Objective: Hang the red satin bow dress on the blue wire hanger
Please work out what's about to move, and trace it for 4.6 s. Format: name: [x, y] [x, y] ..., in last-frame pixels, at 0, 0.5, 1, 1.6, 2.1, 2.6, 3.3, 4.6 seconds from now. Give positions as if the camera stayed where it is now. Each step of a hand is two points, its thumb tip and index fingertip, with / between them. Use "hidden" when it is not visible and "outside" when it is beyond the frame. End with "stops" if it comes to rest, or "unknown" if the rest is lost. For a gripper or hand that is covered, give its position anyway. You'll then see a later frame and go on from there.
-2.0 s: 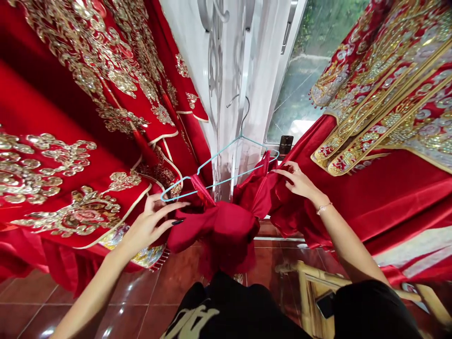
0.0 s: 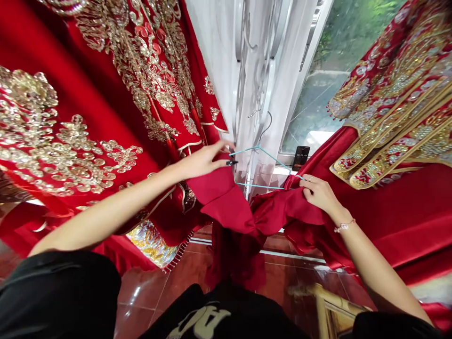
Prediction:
red satin bow dress: [239, 221] [252, 219] [248, 222] [243, 222] [241, 227] [237, 231] [236, 218] [237, 217]
left hand: [229, 162]/[236, 148] [234, 153]/[248, 146] [236, 153]/[249, 147] [208, 204]/[194, 192] [202, 199]/[202, 198] unknown
right hand: [304, 187]/[297, 190] [330, 180]/[330, 190] [271, 162]/[267, 169] [305, 211]/[308, 211] [272, 227]/[273, 228] [268, 227]/[270, 227] [265, 177]/[279, 154] [282, 171]/[288, 154]

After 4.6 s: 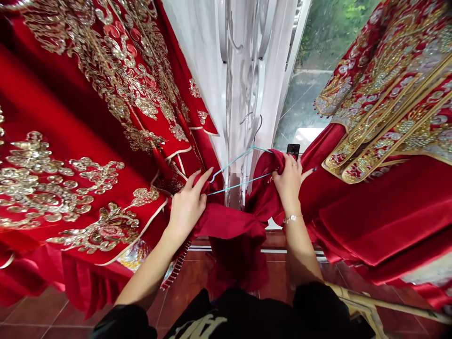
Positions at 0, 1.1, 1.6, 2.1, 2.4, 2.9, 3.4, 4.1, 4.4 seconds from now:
red satin bow dress: [237, 228] [239, 223] [245, 224] [246, 253] [249, 258] [248, 255] [246, 258] stops
left hand: [199, 193]/[209, 169] [194, 183]/[198, 166] [195, 172]/[202, 165] [187, 216]/[195, 217] [192, 224]/[193, 227] [214, 226]/[217, 228] [255, 241]/[254, 234] [239, 227]/[237, 232] [247, 233]/[244, 238]
right hand: [277, 172]/[282, 155] [291, 173]/[288, 167] [304, 199]/[307, 196] [288, 235]/[289, 231] [290, 236]/[292, 225] [286, 237]/[290, 228] [265, 240]/[265, 228] [284, 249]/[282, 237] [278, 250]/[267, 242]

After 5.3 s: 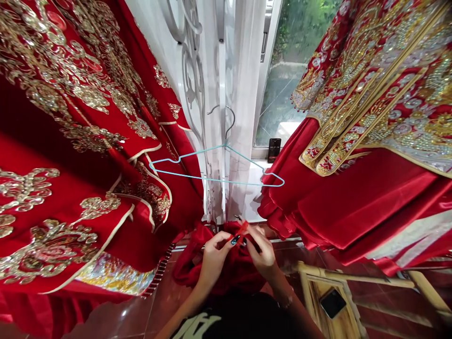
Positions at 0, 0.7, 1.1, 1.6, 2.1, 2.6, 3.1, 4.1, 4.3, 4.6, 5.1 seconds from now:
red satin bow dress: [230, 264] [243, 243] [230, 247] [220, 257] [220, 261] [217, 261] [228, 252] [225, 245] [223, 244] [225, 244] [219, 248]
blue wire hanger: [222, 165] [222, 165] [228, 165] [230, 171] [231, 175] [230, 177] [225, 170] stops
left hand: [238, 239]/[235, 243] [169, 241]/[174, 230] [168, 237]/[173, 225] [125, 185]/[141, 182] [114, 178]/[139, 187] [164, 159]/[173, 172] [196, 241]/[191, 250] [158, 231]/[155, 234] [153, 227]/[149, 225] [149, 198]/[140, 200] [160, 178]/[155, 176]
right hand: [248, 238]/[241, 222] [289, 190]/[290, 173] [275, 179]/[266, 178] [281, 175]/[272, 174] [282, 177]/[272, 178] [280, 179]/[270, 179] [280, 185]/[274, 172] [279, 214]/[274, 211] [281, 210]/[285, 199] [287, 189]/[297, 177] [275, 182]/[275, 170]

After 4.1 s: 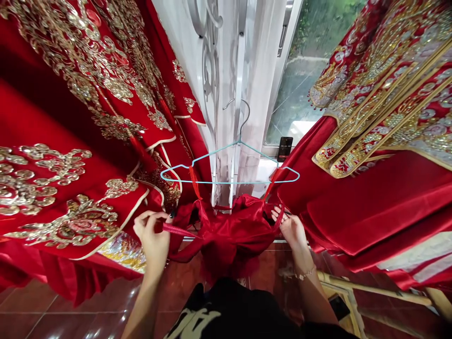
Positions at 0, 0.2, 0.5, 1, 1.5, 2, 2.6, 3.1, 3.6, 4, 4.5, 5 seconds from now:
red satin bow dress: [230, 237] [228, 236] [230, 235] [224, 239] [214, 232] [215, 228] [206, 234] [207, 232] [225, 231] [233, 228] [228, 221] [227, 223]
blue wire hanger: [234, 164] [234, 164] [234, 164] [236, 166] [238, 166] [240, 165] [239, 161] [246, 158] [238, 163] stops
left hand: [168, 217]/[166, 220] [164, 212]/[160, 211] [162, 186]/[153, 187] [173, 168]/[169, 166] [187, 157]/[189, 154] [175, 203]/[179, 199] [164, 201]/[148, 204] [182, 168]/[168, 167] [205, 159]/[209, 144] [202, 154]/[221, 141] [273, 176]/[270, 169] [265, 175]/[269, 178]
right hand: [286, 213]/[280, 210] [288, 209]/[293, 198] [296, 189]/[307, 177] [284, 179]/[285, 168] [284, 179]/[280, 183] [286, 191]/[289, 193] [288, 171]/[288, 172] [290, 167]/[290, 164] [286, 178]/[283, 180] [292, 188]/[291, 187] [298, 173]/[296, 169] [282, 150]/[283, 137]

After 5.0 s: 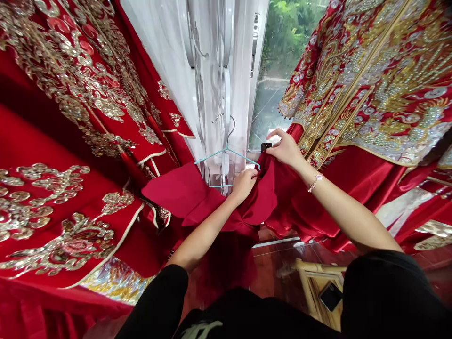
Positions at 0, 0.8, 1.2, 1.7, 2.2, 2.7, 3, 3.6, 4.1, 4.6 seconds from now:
red satin bow dress: [226, 226] [216, 226] [210, 232] [214, 232] [214, 233] [214, 238] [216, 234] [220, 236] [218, 238] [216, 231]
left hand: [254, 176]/[258, 179] [202, 182]/[197, 157] [177, 183]/[180, 159] [180, 184]/[182, 164] [175, 188]/[182, 167] [174, 190]/[180, 168] [174, 189]/[181, 168] [174, 188]/[181, 169] [175, 189]/[181, 169] [176, 173]/[181, 164]
right hand: [266, 153]/[265, 143] [246, 178]/[250, 155] [256, 180]/[255, 160] [264, 185]/[260, 162] [266, 183]/[266, 165] [267, 183]/[264, 168] [266, 182]/[265, 167] [264, 182]/[263, 165] [265, 185]/[263, 166] [268, 175]/[267, 170]

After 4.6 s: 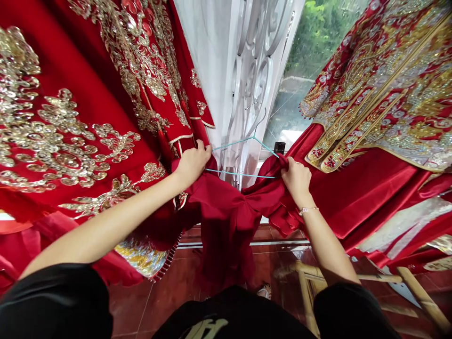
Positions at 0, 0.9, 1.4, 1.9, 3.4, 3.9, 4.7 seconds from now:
red satin bow dress: [232, 215] [240, 237] [241, 251] [237, 251] [235, 263] [233, 267] [231, 268]
left hand: [202, 154]/[205, 148] [187, 208]/[195, 208] [196, 270]/[197, 273] [215, 233]/[212, 229] [243, 242]/[237, 253] [236, 241]/[234, 248] [223, 238]/[222, 240]
right hand: [285, 169]/[284, 164] [293, 210]/[295, 212] [276, 219]/[280, 222] [267, 224]/[271, 221] [256, 230]/[258, 220] [255, 252]/[245, 250] [248, 259]/[236, 251]

